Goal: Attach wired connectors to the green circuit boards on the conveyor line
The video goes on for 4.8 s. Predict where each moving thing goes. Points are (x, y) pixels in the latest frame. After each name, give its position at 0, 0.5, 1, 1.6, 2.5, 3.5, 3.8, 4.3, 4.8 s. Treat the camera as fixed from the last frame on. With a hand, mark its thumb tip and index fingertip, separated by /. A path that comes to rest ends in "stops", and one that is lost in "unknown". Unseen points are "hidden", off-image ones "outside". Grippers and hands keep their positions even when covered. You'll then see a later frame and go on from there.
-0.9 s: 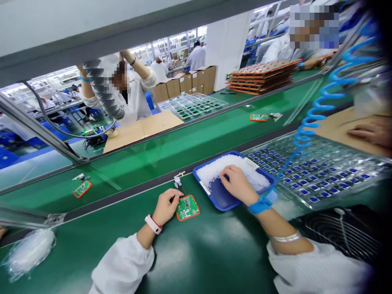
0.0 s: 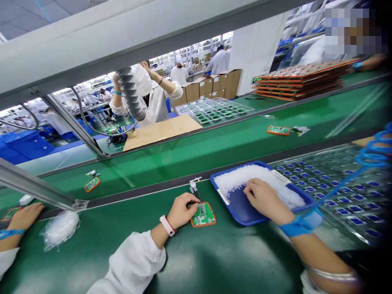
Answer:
left hand: (197, 204)/(202, 204) (202, 207)/(204, 208) (199, 208)/(203, 211) (198, 205)/(199, 207) (201, 214)/(209, 203) (202, 215)/(207, 207) (202, 214)/(208, 207) stops
right hand: (247, 188)/(246, 194) (205, 206)/(205, 212) (205, 205)/(204, 211) (205, 204)/(204, 210) (203, 206)/(199, 196) (205, 206)/(198, 204) stops

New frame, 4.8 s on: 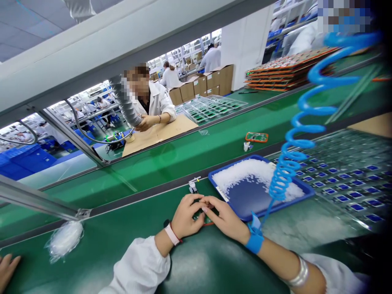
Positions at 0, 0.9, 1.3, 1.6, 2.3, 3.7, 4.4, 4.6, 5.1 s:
green circuit board in orange frame with wired connector: (204, 217) (203, 216) (201, 215) (198, 214) (192, 211) (163, 219) (175, 212) (183, 210) (158, 155)
left hand: (204, 214)/(210, 208) (203, 218)/(209, 208) (204, 218)/(209, 207) (205, 219)/(209, 207) (205, 218)/(210, 208) (201, 209)/(196, 210) (208, 224)/(200, 211) (212, 236)/(203, 210) (160, 160)/(157, 159)
right hand: (204, 207)/(199, 205) (206, 206)/(199, 205) (207, 206)/(199, 203) (206, 207)/(200, 204) (205, 207)/(201, 205) (205, 208)/(205, 207) (207, 205)/(205, 201) (209, 203)/(206, 199) (216, 202)/(211, 196)

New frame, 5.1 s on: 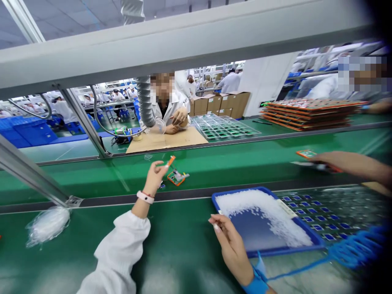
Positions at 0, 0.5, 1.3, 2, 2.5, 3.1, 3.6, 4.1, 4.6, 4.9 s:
green circuit board in orange frame with wired connector: (170, 163) (142, 172) (89, 181) stops
green circuit board in orange frame with wired connector: (176, 177) (176, 177) (191, 197) (204, 230) (206, 241) (226, 254) (225, 264) (199, 250) (197, 246) (198, 243)
left hand: (167, 166)/(163, 164) (149, 172)/(143, 166) (187, 210)/(194, 186) (198, 238)/(197, 213) (197, 253)/(194, 223) (194, 245)/(195, 229) (192, 234)/(191, 231) (192, 232)/(194, 239) stops
right hand: (216, 225)/(212, 218) (214, 225)/(209, 218) (243, 208)/(241, 208) (244, 212)/(242, 216) (242, 211)/(241, 215) (229, 215)/(227, 219) (195, 233)/(196, 236) (198, 232)/(197, 237) stops

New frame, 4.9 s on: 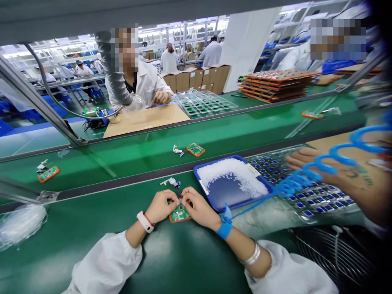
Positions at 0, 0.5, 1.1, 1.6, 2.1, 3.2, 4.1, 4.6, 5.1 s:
green circuit board in orange frame with wired connector: (180, 212) (183, 211) (184, 208) (184, 208) (179, 213) (180, 212) (175, 164) (118, 173) (118, 173)
green circuit board in orange frame with wired connector: (195, 149) (195, 149) (195, 149) (195, 149) (195, 149) (195, 149) (195, 149) (195, 149) (106, 167)
left hand: (179, 202)/(181, 206) (178, 202)/(178, 206) (181, 204)/(180, 199) (181, 203)/(182, 200) (180, 201)/(184, 203) (181, 202)/(184, 207) (174, 170)/(167, 162) (151, 164)/(141, 157) (121, 169)/(110, 165)
right hand: (184, 201)/(184, 206) (185, 201)/(185, 206) (235, 175)/(236, 178) (234, 178)/(235, 183) (184, 199)/(183, 204) (187, 201)/(187, 207) (199, 192)/(193, 190) (195, 194)/(191, 193) (194, 194)/(189, 194)

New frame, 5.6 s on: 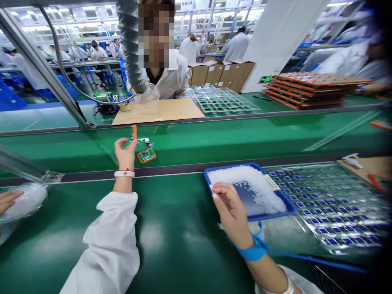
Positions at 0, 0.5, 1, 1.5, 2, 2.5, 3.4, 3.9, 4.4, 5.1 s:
green circuit board in orange frame with wired connector: (146, 164) (189, 175) (184, 197) (180, 203) (178, 212) (178, 212) (181, 208) (182, 209) (183, 213) (184, 213)
right hand: (216, 194)/(213, 191) (241, 186)/(241, 188) (242, 185)/(241, 188) (243, 189)/(243, 192) (191, 202)/(191, 206) (185, 202)/(185, 207) (224, 191)/(225, 196) (222, 190)/(223, 195) (188, 199)/(186, 204) (188, 199)/(187, 204)

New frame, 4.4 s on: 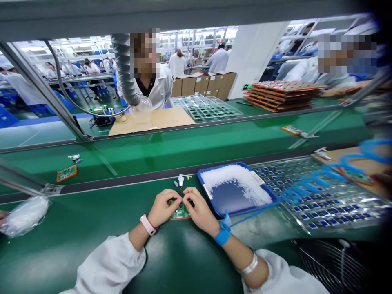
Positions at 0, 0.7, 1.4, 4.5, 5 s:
green circuit board in orange frame with wired connector: (180, 211) (181, 211) (178, 196) (115, 166) (115, 166)
left hand: (181, 200)/(184, 202) (179, 200)/(181, 204) (177, 201)/(174, 185) unknown
right hand: (185, 200)/(184, 204) (185, 199)/(185, 204) (196, 189)/(190, 192) (189, 198)/(189, 203) (190, 196)/(190, 201)

